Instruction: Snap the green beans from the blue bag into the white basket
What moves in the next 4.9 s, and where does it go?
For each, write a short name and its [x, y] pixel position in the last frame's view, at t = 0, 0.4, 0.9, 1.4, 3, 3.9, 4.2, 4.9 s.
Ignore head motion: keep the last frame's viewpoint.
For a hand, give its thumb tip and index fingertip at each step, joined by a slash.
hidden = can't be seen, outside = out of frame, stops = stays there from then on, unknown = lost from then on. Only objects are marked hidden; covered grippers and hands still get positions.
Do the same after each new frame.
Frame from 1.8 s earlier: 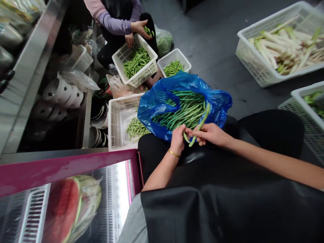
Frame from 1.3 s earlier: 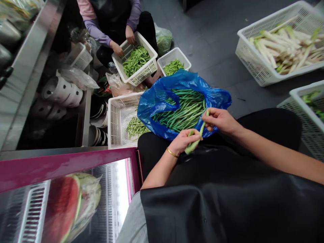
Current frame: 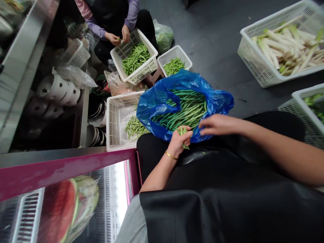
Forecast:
bunch of snapped green bean pieces: [183, 136] [183, 137] [182, 139] [190, 143] [183, 138] [187, 138] [181, 134] [185, 139]
long green bean: hidden hidden [184, 130] [200, 132] hidden hidden hidden hidden
long green bean: hidden hidden hidden hidden hidden [183, 126] [177, 120] [199, 128]
left hand: [195, 132]/[191, 131] [190, 128]/[193, 129] [188, 130]/[188, 127] [197, 137]/[196, 139] [191, 133]/[188, 133] [194, 131]/[190, 131] [187, 125]/[186, 127] [191, 132]/[189, 132]
right hand: [198, 129]/[201, 127] [193, 111]/[193, 113] [201, 128]/[202, 130] [205, 119]/[203, 120] [198, 104]/[203, 102] [189, 130]/[201, 136] [194, 139]/[199, 144] [203, 131]/[199, 129]

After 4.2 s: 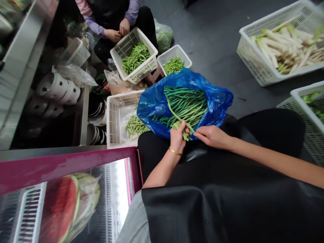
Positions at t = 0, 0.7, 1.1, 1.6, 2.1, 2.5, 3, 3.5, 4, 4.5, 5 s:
bunch of snapped green bean pieces: [182, 131] [185, 135] [188, 136] [190, 134] [197, 141] [182, 133] [183, 130] [181, 132] [182, 132] [181, 132] [183, 134]
long green bean: [177, 117] [200, 124] [198, 126] hidden hidden hidden hidden hidden hidden hidden hidden
long green bean: hidden hidden hidden hidden hidden hidden [174, 119] [181, 123] [185, 123] [185, 128] [209, 115]
left hand: [187, 121]/[186, 124] [192, 128]/[190, 128] [198, 132]/[194, 129] [199, 131]/[193, 129] [208, 147]/[201, 138] [186, 128]/[186, 124] [188, 121]/[188, 119] [185, 122]/[184, 125] [186, 123]/[184, 125] [188, 128]/[189, 126] [185, 121]/[185, 126]
right hand: [194, 135]/[200, 140] [204, 126]/[200, 125] [197, 126]/[195, 126] [193, 136]/[203, 138] [201, 144]/[209, 146] [202, 127]/[205, 127] [192, 119]/[192, 118] [202, 128]/[210, 135] [209, 115]/[212, 128] [205, 121]/[200, 123] [201, 116]/[205, 116]

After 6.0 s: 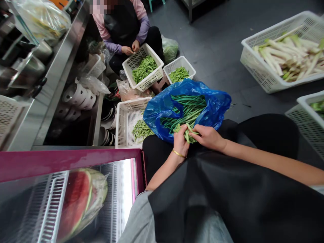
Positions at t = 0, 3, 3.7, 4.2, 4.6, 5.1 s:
blue plastic bag of green beans: [186, 110] [182, 106] [181, 108] [181, 108] [178, 109] [177, 108]
left hand: [187, 124]/[186, 127] [173, 116]/[168, 102] [162, 128]/[160, 130] [165, 128]/[160, 124] [155, 120]/[160, 120] [183, 129]/[184, 126]
right hand: [191, 134]/[195, 136] [197, 94]/[197, 91] [206, 120]/[206, 119] unknown

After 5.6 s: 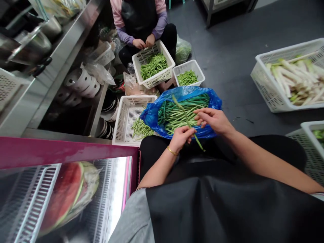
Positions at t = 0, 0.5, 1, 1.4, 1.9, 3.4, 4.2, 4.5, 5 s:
bunch of snapped green bean pieces: hidden hidden hidden hidden hidden [184, 142] [184, 145] [189, 145] [194, 146]
long green bean: [189, 124] [185, 128] [201, 126] [196, 135] [192, 135] [194, 126] [194, 143] [199, 148] [201, 142]
left hand: [195, 128]/[195, 132] [190, 128]/[192, 129] [197, 135]/[198, 141] [195, 130]/[196, 135] [191, 129]/[189, 134] [190, 128]/[195, 131] [190, 136]/[190, 139] [201, 149]/[198, 151] [202, 138]/[202, 143]
right hand: [196, 116]/[194, 117] [210, 122]/[211, 131] [206, 116]/[204, 120] [198, 130]/[201, 135] [191, 138]/[192, 140] [204, 125]/[206, 127] [194, 146]/[191, 146] [202, 148]/[209, 152] [205, 129]/[208, 137]

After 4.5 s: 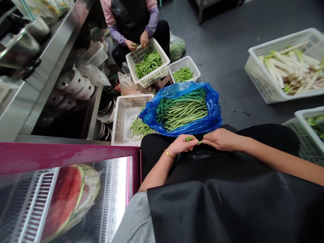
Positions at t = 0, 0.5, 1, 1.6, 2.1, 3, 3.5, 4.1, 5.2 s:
bunch of snapped green bean pieces: [189, 140] [195, 141] [180, 137] [186, 135] [191, 145] [193, 143] [192, 136] [183, 136] [176, 136]
long green bean: [199, 142] [201, 136] hidden hidden hidden hidden hidden hidden hidden
long green bean: hidden hidden hidden [185, 121] [200, 132] [200, 142] [199, 138] hidden hidden
long green bean: hidden hidden hidden hidden hidden hidden hidden [184, 102] [187, 127]
left hand: [201, 142]/[199, 145] [202, 132]/[202, 137] [183, 126]/[184, 130] [195, 130]/[197, 132] [200, 139]/[202, 143] [203, 143]/[200, 144] [198, 133]/[195, 136] [187, 125]/[190, 128] [178, 125]/[180, 130]
right hand: [202, 142]/[210, 146] [204, 123]/[207, 130] [192, 115]/[193, 118] [203, 127]/[206, 133] [199, 132]/[198, 133] [204, 137]/[208, 138] [196, 122]/[200, 128] [191, 113]/[191, 114] [188, 130]/[190, 132]

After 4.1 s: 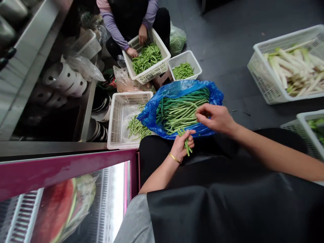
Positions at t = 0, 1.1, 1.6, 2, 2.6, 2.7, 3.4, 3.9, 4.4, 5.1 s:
bunch of snapped green bean pieces: [185, 142] [178, 140] [188, 145] [189, 145] [185, 141] [187, 142] [179, 150] [188, 150] [189, 151] [191, 149]
long green bean: [188, 105] [191, 132] [189, 125] hidden hidden hidden hidden hidden hidden hidden
long green bean: hidden hidden hidden hidden [185, 129] [185, 131] [213, 141] [195, 144] [194, 150] hidden
left hand: [190, 130]/[194, 133] [181, 129]/[182, 134] [199, 142]/[194, 143] [197, 136]/[193, 135] [194, 131]/[193, 133] [192, 132]/[192, 133] [187, 144]/[188, 144] [194, 141]/[194, 143] [198, 147]/[194, 148] [197, 146]/[194, 147]
right hand: [195, 117]/[195, 118] [192, 137]/[193, 138] [195, 141]/[203, 142] [201, 121]/[204, 129] [195, 138]/[198, 142] [203, 126]/[204, 133] [209, 122]/[209, 125] [198, 136]/[197, 136] [200, 146]/[199, 146] [205, 134]/[204, 133]

